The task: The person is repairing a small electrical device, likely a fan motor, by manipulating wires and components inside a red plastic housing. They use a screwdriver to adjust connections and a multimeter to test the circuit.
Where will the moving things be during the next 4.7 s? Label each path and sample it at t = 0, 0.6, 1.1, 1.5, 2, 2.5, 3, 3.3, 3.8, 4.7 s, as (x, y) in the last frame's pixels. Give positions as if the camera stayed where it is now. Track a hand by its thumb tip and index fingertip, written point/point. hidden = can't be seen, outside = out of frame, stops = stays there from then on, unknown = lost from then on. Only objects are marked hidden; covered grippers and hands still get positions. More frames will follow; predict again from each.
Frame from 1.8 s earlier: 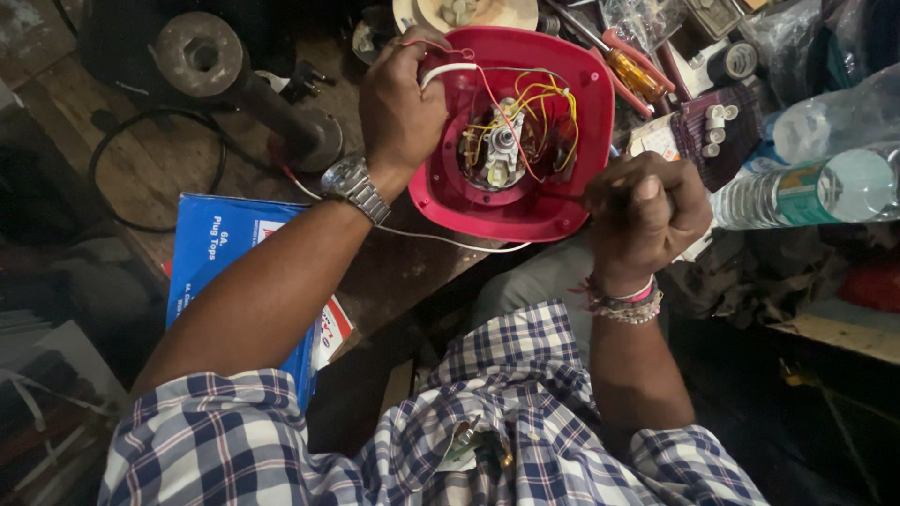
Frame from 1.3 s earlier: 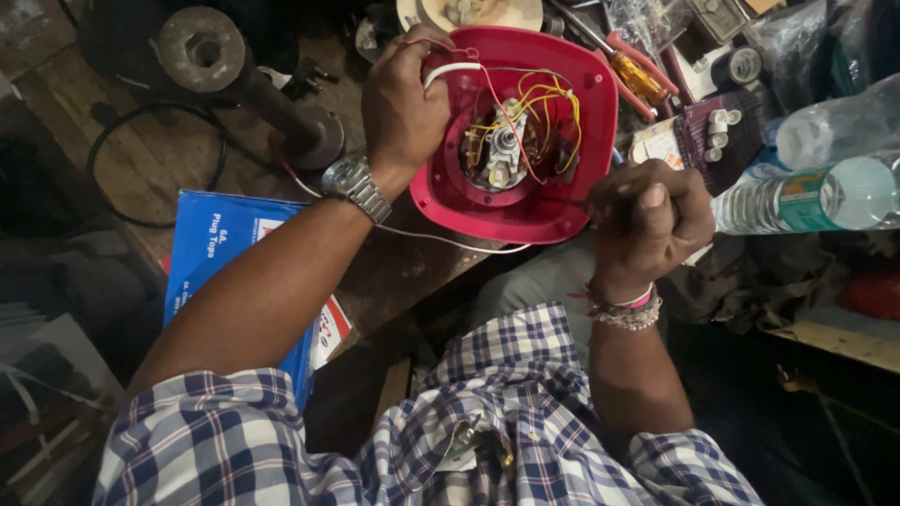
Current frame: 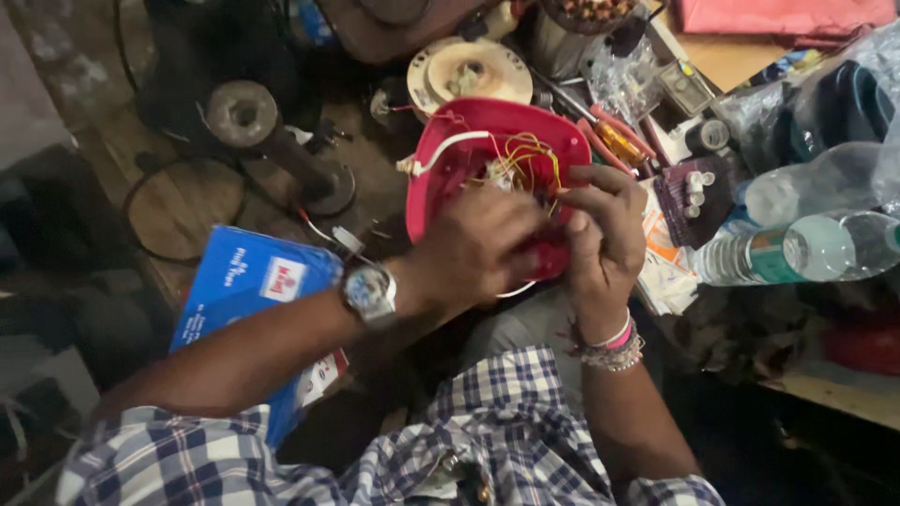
red plastic motor housing: (495, 183) (495, 183) (494, 190) (503, 188) (507, 203) (497, 212) (493, 216) (493, 212) (495, 212) (480, 220)
screwdriver with dark and amber handle: (565, 214) (559, 230) (565, 254) (681, 317) (644, 232) (582, 176) (569, 156) (565, 152) (563, 151) hidden
left hand: (537, 260)/(542, 217) (557, 263)/(560, 239) (543, 262)/(563, 230) (480, 123)/(488, 107) (468, 193)/(429, 172) (514, 219)/(478, 143) (507, 234)/(516, 153) (507, 236)/(520, 164) (506, 237)/(522, 170) (561, 152)/(558, 119)
right hand: (573, 212)/(564, 199) (574, 229)/(575, 215) (614, 258)/(592, 255) (855, 487)/(807, 395) (742, 231)/(750, 228) (560, 174)/(590, 154) (628, 110)/(620, 102) (607, 110)/(606, 100) (589, 116)/(593, 102) (550, 93)/(536, 89)

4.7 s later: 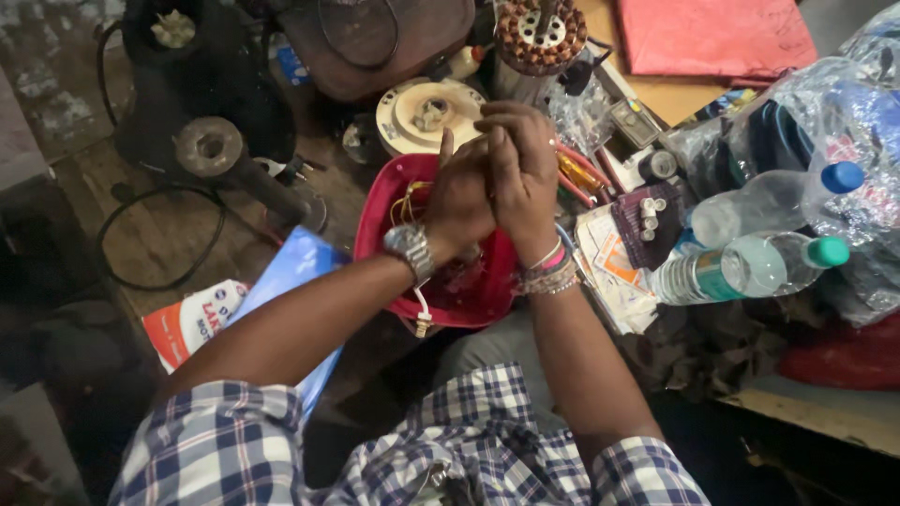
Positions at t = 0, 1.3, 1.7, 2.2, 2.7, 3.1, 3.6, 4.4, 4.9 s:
red plastic motor housing: (443, 243) (461, 239) (461, 239) (461, 239) (445, 252) (438, 256) (443, 256) (438, 257) (445, 248)
screwdriver with dark and amber handle: hidden (518, 170) (517, 183) (505, 165) (491, 169) (497, 177) (479, 167) (483, 194) (477, 180)
blue cardboard plug box: (292, 302) (381, 374) (246, 382) (211, 313) stops
left hand: (515, 179)/(511, 150) (397, 323)/(365, 270) (265, 332)/(191, 238) (487, 234)/(482, 157) (490, 202)/(495, 178) (505, 219)/(506, 195) (496, 221)/(498, 208) (504, 220)/(507, 199) (502, 215)/(500, 198)
right hand: (495, 129)/(484, 125) (533, 142)/(516, 136) (525, 139)/(511, 139) (514, 148)/(504, 133) (502, 149)/(494, 134) (530, 132)/(506, 170) (490, 142)/(488, 180) (511, 146)/(503, 182) (496, 131)/(492, 168)

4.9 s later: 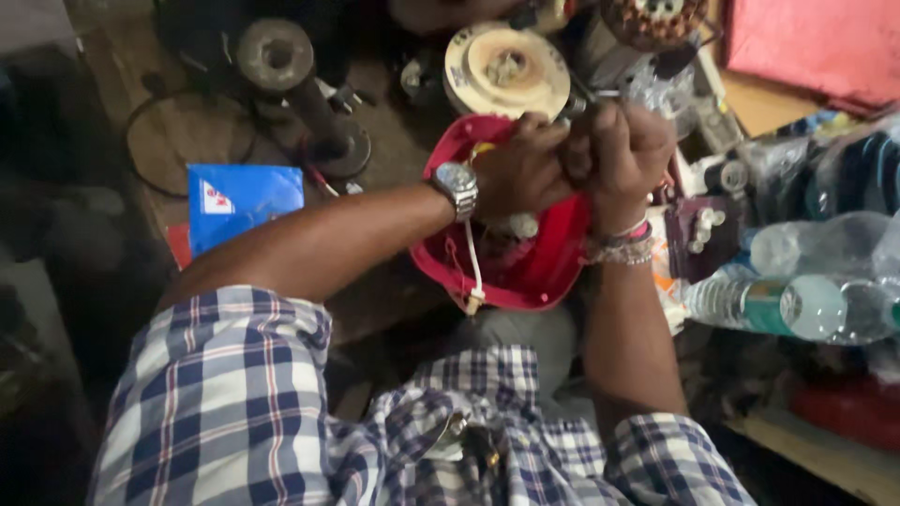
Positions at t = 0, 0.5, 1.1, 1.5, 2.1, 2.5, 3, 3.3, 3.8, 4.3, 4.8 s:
red plastic motor housing: (503, 218) (495, 222) (490, 228) (496, 218) (496, 217) (502, 219) (545, 225) (540, 218) (527, 213) (526, 220) (532, 223)
screwdriver with dark and amber handle: (570, 152) (566, 177) (577, 168) (596, 107) (575, 115) (627, 202) (765, 262) (632, 208) (624, 204) stops
long screwdriver with translucent amber handle: (681, 176) (681, 176) (681, 176) (681, 176) (681, 176) (681, 176) (681, 176) (681, 176) (638, 152) (639, 168) (671, 242)
left hand: (569, 196)/(573, 178) (564, 199)/(576, 168) (569, 195)/(592, 157) (579, 194)/(588, 163) (578, 192)/(586, 167) (562, 214)/(587, 176) (571, 144)/(612, 72) (559, 142)/(607, 100) (557, 161)/(590, 131) (560, 156)/(582, 136) (590, 150)/(603, 118)
right hand: (611, 100)/(588, 142) (609, 112)/(598, 147) (645, 116)/(612, 133) (634, 104)/(606, 156) (600, 134)/(606, 165) (593, 200)/(611, 161) (756, 273)/(770, 267) (640, 223)/(644, 214) (635, 176)/(649, 155) (637, 176)/(658, 165) (656, 271)/(642, 266)

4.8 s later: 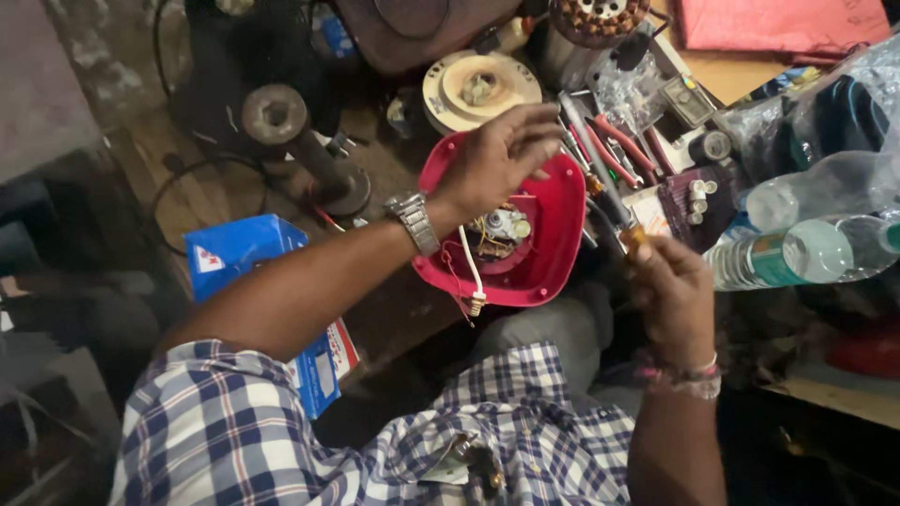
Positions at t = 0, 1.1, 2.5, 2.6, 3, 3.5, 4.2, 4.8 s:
long screwdriver with translucent amber handle: (619, 214) (602, 203) (581, 217) (578, 228) (604, 202) (642, 163) (576, 138) (577, 137)
left hand: (550, 144)/(558, 113) (566, 177)/(592, 168) (548, 216)/(531, 200) (554, 225)/(544, 214) (546, 190)/(558, 177) (559, 188)/(571, 171) (540, 178)/(545, 168) (540, 178)/(541, 168)
right hand: (642, 249)/(630, 247) (625, 250)/(651, 218) (609, 250)/(631, 227) (593, 250)/(610, 229) (626, 225)/(649, 208) (674, 171)/(734, 116) (567, 147)/(594, 89) (559, 149)/(596, 85)

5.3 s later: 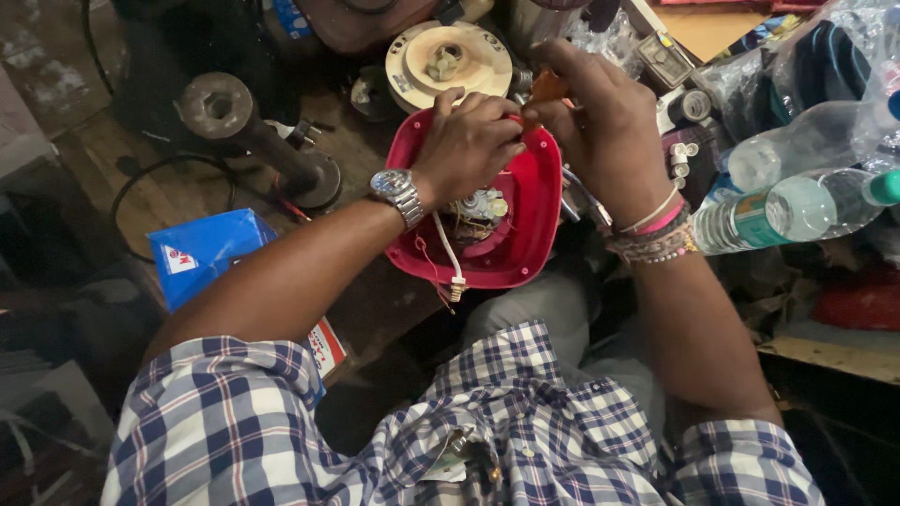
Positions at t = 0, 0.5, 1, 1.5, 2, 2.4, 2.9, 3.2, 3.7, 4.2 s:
red plastic motor housing: (474, 200) (477, 201) (475, 196) (470, 197) (472, 207) (472, 191) (468, 193) (466, 194) (469, 192) (454, 197)
long screwdriver with translucent amber handle: (539, 98) (538, 121) (527, 120) (532, 126) (525, 141) (510, 120) (516, 117) (515, 118) (519, 115) (518, 110)
left hand: (521, 150)/(515, 137) (492, 125)/(485, 107) (487, 107)/(482, 115) (483, 116)/(486, 117) (482, 120)/(485, 120) (524, 140)/(511, 129) (526, 140)/(522, 129) (525, 141)/(523, 132) (527, 141)/(520, 133) (517, 145)/(517, 132)
right hand: (535, 103)/(542, 46) (541, 89)/(532, 110) (563, 48)/(554, 81) (572, 28)/(575, 76) (577, 34)/(566, 72) (552, 61)/(533, 94) (541, 35)/(539, 77) (539, 41)/(539, 84) (546, 34)/(536, 77) (569, 28)/(547, 68)

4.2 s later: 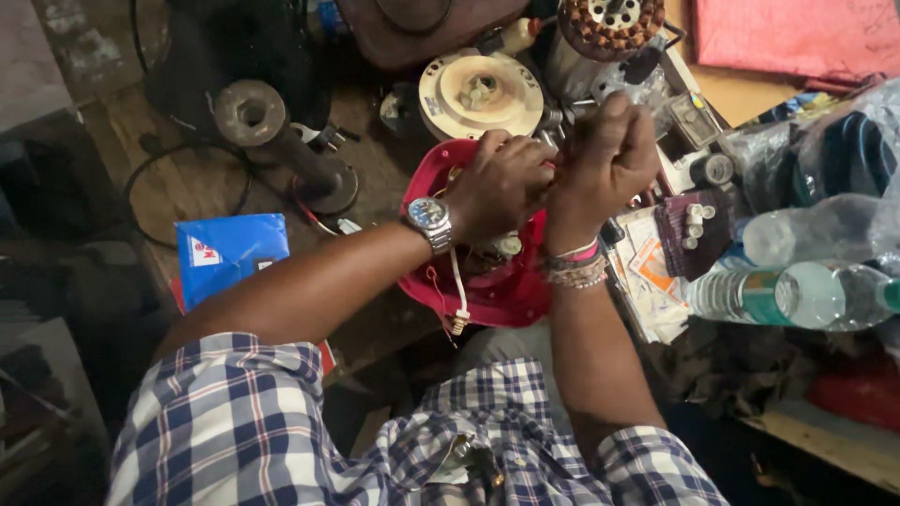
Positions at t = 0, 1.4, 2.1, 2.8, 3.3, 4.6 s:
right hand: (622, 105)/(593, 136) (587, 127)/(580, 168) (584, 124)/(597, 126) (578, 131)/(591, 139) (576, 128)/(588, 131) (594, 127)/(575, 147)

